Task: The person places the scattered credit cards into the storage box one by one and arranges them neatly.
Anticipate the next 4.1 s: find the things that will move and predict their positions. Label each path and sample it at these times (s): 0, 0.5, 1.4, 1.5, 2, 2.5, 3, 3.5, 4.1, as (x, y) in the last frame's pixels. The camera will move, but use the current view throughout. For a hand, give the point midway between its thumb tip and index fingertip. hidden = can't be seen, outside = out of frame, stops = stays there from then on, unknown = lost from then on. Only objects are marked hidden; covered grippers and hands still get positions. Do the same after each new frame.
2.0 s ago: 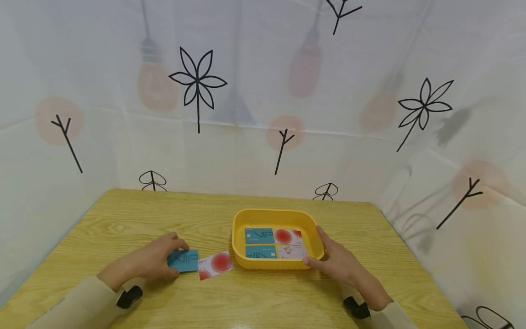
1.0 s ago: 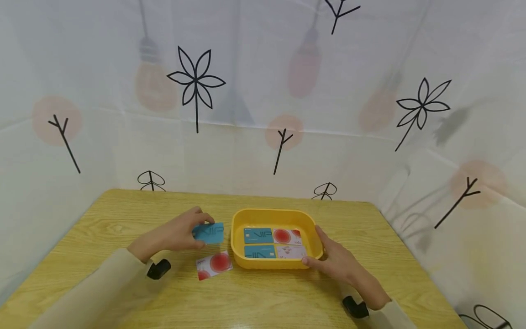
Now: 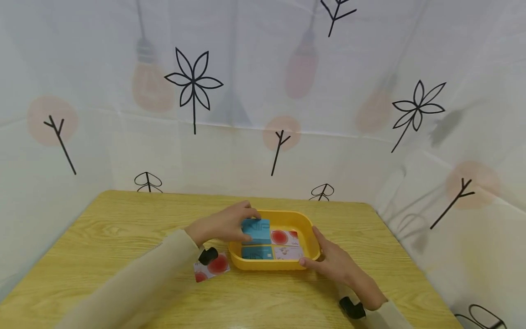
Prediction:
blue VIP card: (256, 228) (270, 226) (286, 226) (286, 227) (287, 234) (287, 237) stops
left hand: (264, 231) (279, 229) (295, 228) (295, 229) (297, 235) (295, 240) (295, 240) (290, 232) (272, 230)

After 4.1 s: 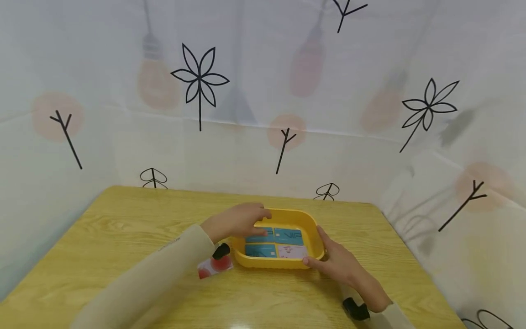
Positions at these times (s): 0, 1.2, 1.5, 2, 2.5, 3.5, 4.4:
left hand: (277, 229) (237, 245) (229, 251) (219, 263) (217, 264) (216, 263) (212, 267)

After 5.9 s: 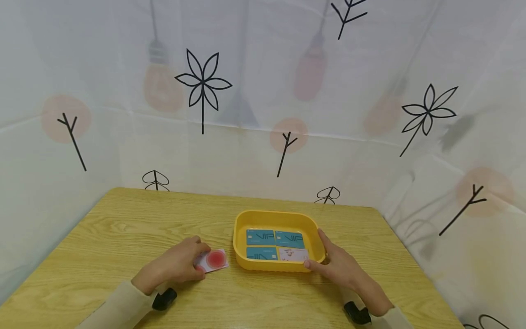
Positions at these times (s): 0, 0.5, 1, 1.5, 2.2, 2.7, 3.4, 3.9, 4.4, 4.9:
white card with red circles: (211, 261) (208, 256) (205, 256) (204, 242) (234, 225) (252, 227) (265, 232) (263, 235) stops
left hand: (214, 265) (208, 260) (205, 258) (203, 246) (236, 229) (256, 231) (269, 236) (267, 237) stops

